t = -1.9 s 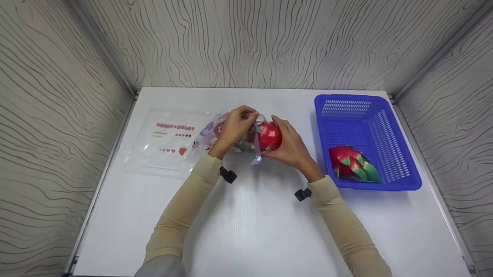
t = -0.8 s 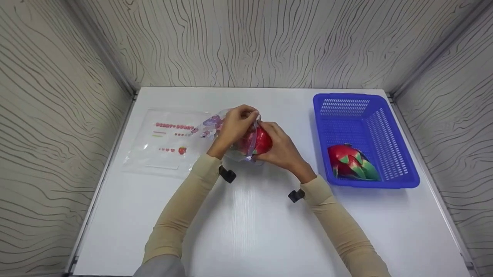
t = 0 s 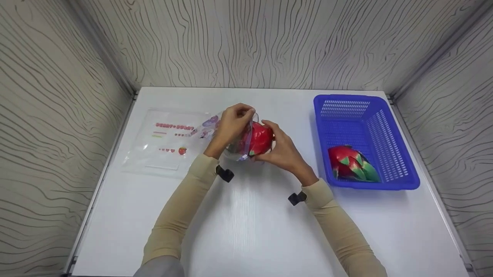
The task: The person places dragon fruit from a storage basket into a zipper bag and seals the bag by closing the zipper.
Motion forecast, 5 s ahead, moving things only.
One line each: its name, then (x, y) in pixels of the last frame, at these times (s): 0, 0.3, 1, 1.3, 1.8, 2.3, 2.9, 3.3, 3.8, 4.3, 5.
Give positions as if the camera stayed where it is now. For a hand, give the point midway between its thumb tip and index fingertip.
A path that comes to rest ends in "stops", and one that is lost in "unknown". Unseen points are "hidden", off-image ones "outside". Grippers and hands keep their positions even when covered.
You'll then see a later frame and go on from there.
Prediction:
red dragon fruit: (257, 139) (255, 138) (252, 135) (253, 135) (255, 134) (254, 137) (248, 139) (245, 141) (240, 144) (238, 144) (244, 148)

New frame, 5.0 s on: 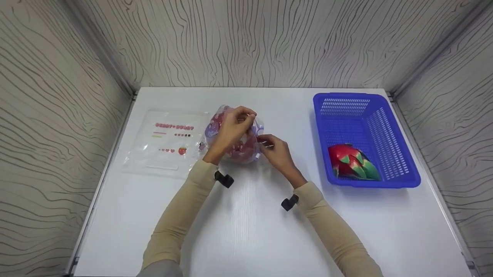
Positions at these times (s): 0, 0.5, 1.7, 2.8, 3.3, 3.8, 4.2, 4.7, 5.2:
clear printed zipper bag with purple zip: (233, 138) (235, 139) (243, 138) (243, 139) (243, 138) (243, 138) (244, 139) (244, 141) (248, 140)
red dragon fruit: (243, 148) (245, 151) (247, 148) (247, 148) (247, 147) (250, 145) (252, 143) (255, 140) (259, 140)
left hand: (261, 123) (262, 127) (270, 118) (260, 127) (259, 124) (255, 120) (250, 115) (243, 112) (234, 107)
right hand: (264, 147) (268, 151) (264, 177) (268, 177) (275, 172) (282, 163) (286, 154) (292, 143) (297, 134)

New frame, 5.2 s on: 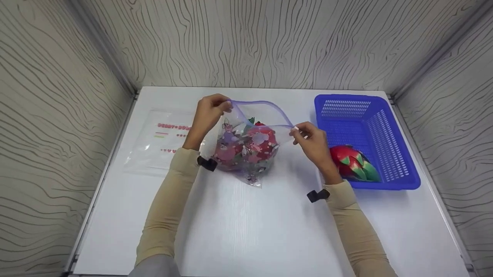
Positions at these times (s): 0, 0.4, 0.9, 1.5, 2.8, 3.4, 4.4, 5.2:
clear printed zipper bag with purple zip: (250, 142) (253, 139) (256, 134) (257, 132) (262, 135) stops
red dragon fruit: (261, 142) (263, 141) (268, 138) (271, 135) (275, 139) stops
left hand: (237, 109) (229, 110) (222, 111) (220, 114) (225, 115) (223, 116) (221, 115) (239, 90)
right hand: (298, 136) (301, 130) (306, 122) (311, 115) (316, 118) (309, 119) (309, 122) (308, 124)

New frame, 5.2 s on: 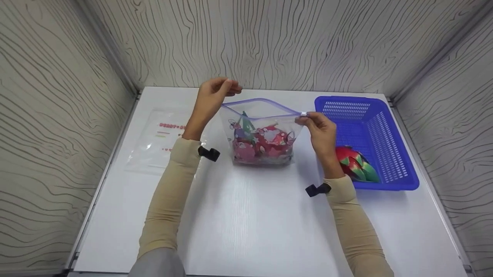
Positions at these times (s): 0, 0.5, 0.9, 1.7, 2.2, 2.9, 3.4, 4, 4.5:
left hand: (241, 90) (266, 86) (290, 84) (317, 108) (312, 114) (309, 117) (310, 117) (308, 116) (305, 117)

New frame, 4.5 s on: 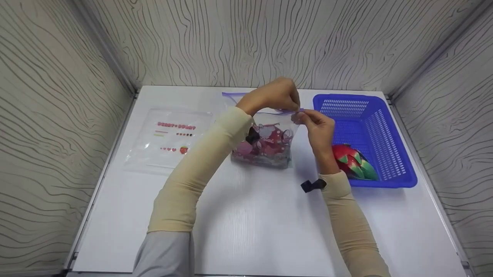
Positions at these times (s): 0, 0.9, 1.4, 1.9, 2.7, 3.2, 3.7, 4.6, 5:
left hand: (303, 115) (295, 115) (293, 115) (289, 115) (279, 116) (274, 115) stops

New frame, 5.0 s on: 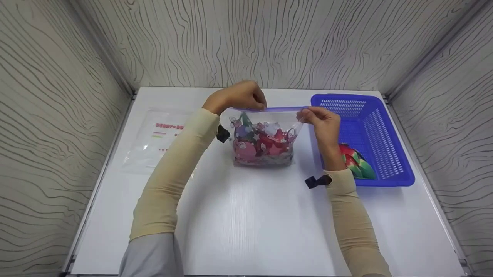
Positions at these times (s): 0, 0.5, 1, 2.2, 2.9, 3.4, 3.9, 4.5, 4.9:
left hand: (271, 116) (267, 115) (262, 115) (252, 114) (248, 114) (245, 114) (243, 114) stops
right hand: (309, 116) (312, 117) (313, 118) (316, 117) (318, 117) (320, 117) (324, 118) stops

